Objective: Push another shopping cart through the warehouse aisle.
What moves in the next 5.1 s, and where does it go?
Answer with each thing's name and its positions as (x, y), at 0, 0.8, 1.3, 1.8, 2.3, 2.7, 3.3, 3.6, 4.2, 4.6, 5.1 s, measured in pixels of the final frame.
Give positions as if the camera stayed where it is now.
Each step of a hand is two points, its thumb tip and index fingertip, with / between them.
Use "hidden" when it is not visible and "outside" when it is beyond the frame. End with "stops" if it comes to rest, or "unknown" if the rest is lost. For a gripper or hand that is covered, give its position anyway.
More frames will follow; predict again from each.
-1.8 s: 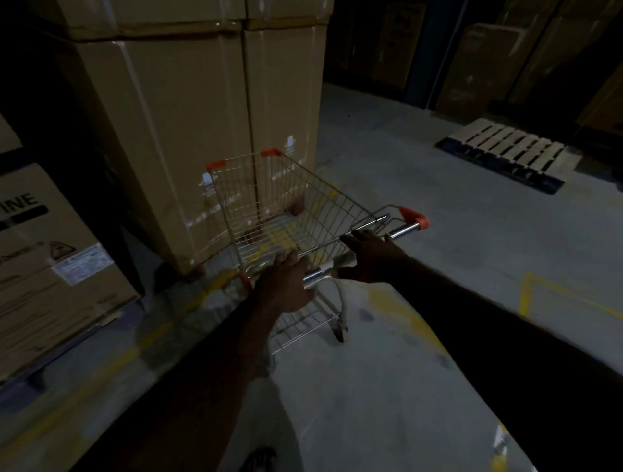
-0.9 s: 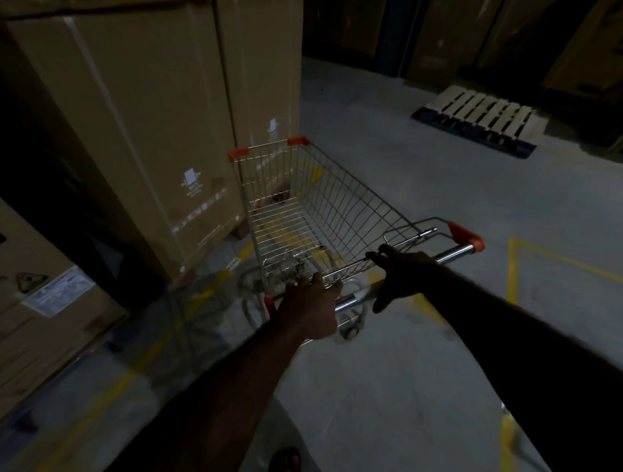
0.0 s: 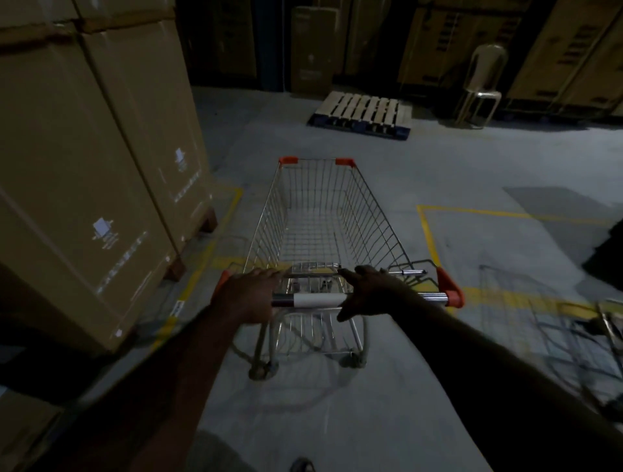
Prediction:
wire shopping cart with two red front corners and white handle label: (316, 248) (323, 279) (330, 327) outside outside outside hidden hidden hidden hidden hidden
left hand: (275, 311)/(282, 268) (246, 311)/(281, 283) (236, 332)/(280, 310) (224, 407)/(284, 402) outside outside unknown
right hand: (337, 317)/(340, 266) (300, 362)/(337, 310) (272, 409)/(333, 360) outside outside outside unknown

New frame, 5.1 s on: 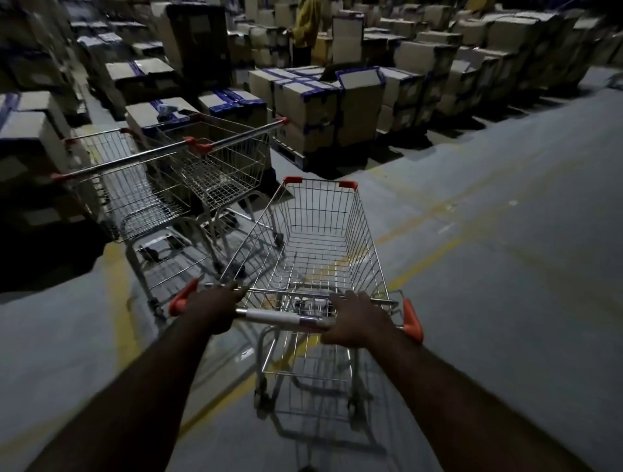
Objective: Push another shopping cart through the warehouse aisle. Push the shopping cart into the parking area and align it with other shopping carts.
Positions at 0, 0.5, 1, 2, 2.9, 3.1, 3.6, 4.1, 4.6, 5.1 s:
wire shopping cart with two red front corners and white handle label: (311, 265) (331, 196) (347, 156) (321, 109) (314, 97) (313, 99) (312, 100) (311, 99) (311, 99) hidden
left hand: (227, 314)/(248, 281) (285, 246)/(289, 217) (302, 194)/(305, 178) (312, 143)/(306, 133) (325, 124)/(313, 124) (321, 124)/(310, 121) (320, 122)/(315, 116) (348, 109)/(347, 98) (437, 105)/(447, 92) (550, 134)/(576, 118)
right hand: (318, 340)/(329, 290) (352, 243)/(351, 217) (359, 192)/(358, 175) (343, 126)/(342, 124) (342, 112)/(331, 104) (341, 111)/(330, 104) (340, 114)/(334, 106) (355, 106)/(357, 95) (452, 110)/(468, 102) (576, 146)/(614, 137)

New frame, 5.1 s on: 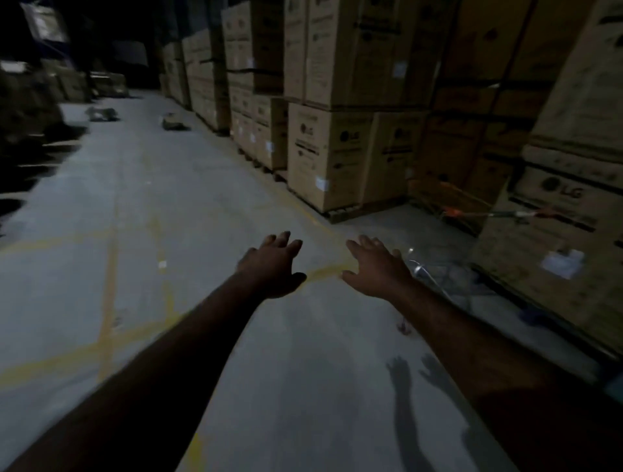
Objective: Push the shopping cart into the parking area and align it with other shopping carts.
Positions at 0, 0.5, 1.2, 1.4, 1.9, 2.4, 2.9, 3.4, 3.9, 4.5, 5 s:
wire shopping cart with two red front corners and dark red handle label: (462, 234) (462, 234) (462, 234) (462, 234) (462, 215) (455, 221) (441, 221) (421, 221) (396, 225) (359, 231) (317, 233)
left hand: (304, 273)/(298, 234) (455, 261)/(452, 231) (481, 217)/(482, 200) (481, 216)/(481, 201) (490, 210)/(486, 199) (481, 221)/(467, 210) (482, 220)/(463, 209) (464, 224)/(437, 220) (459, 222)/(426, 219) (425, 226)/(392, 224) (385, 224)/(352, 224)
right hand: (339, 269)/(349, 237) (491, 275)/(501, 251) (502, 222)/(517, 206) (500, 220)/(514, 206) (506, 206)/(511, 198) (491, 220)/(489, 207) (487, 222)/(477, 213) (480, 206)/(460, 212) (459, 212)/(443, 217) (424, 213)/(405, 218) (377, 212)/(365, 216)

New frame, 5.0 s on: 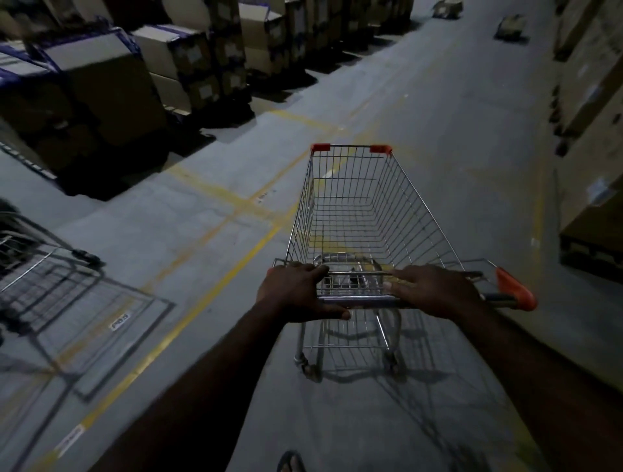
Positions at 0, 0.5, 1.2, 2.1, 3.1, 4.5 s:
wire shopping cart with two red front corners and dark red handle label: (355, 238) (299, 205) (245, 160) (159, 126) (81, 91) (3, 72)
left hand: (350, 314)/(328, 263) (299, 261)/(280, 231) (247, 183)/(229, 194) (157, 147)/(145, 160) (78, 109)/(71, 121) (3, 93)/(0, 110)
right hand: (383, 282)/(391, 273) (329, 231)/(338, 230) (276, 171)/(280, 173) (185, 132)/(193, 139) (104, 96)/(114, 103) (30, 81)/(42, 90)

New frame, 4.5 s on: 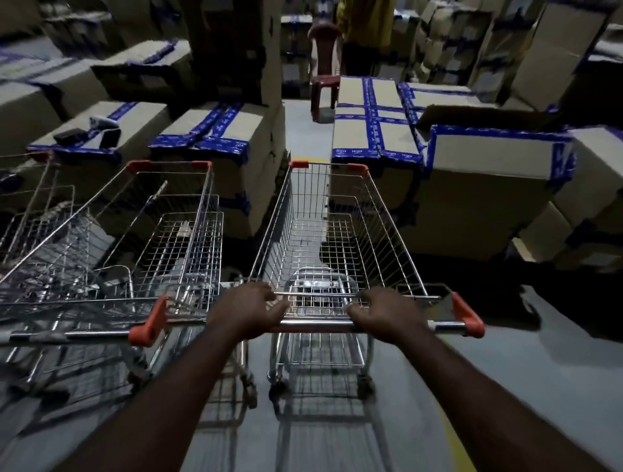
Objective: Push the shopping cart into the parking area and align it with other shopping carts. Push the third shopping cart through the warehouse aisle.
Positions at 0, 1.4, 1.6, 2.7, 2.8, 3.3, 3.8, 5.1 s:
wire shopping cart with two red front corners and dark red handle label: (326, 258) (305, 256) (297, 242) stops
left hand: (290, 301)/(273, 299) (260, 350)/(239, 317) (192, 392)/(168, 342) unknown
right hand: (347, 304)/(357, 297) (291, 323)/(294, 292) (211, 364)/(209, 310) unknown

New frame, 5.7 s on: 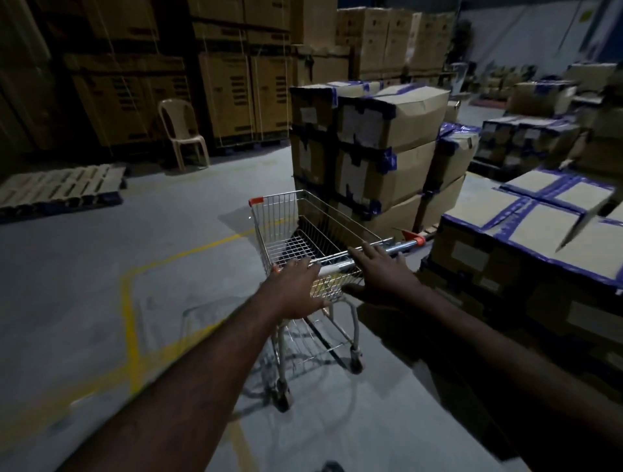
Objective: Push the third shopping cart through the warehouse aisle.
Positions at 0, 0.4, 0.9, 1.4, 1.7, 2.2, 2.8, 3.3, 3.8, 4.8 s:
wire shopping cart with one red front corner: (316, 255) (312, 253) (315, 257) (335, 271) (351, 291) (367, 341) (362, 442) outside outside hidden
left hand: (329, 301)/(320, 257) (321, 283)/(311, 254) (304, 284)/(304, 258) (278, 272)/(278, 266) (275, 288)/(280, 282) (246, 354)/(263, 335) outside/(196, 445) outside outside unknown
right hand: (342, 287)/(349, 243) (328, 253)/(338, 237) (318, 260)/(331, 250) (293, 277)/(318, 274) (288, 295)/(319, 300) (264, 369)/(305, 380) outside outside outside unknown

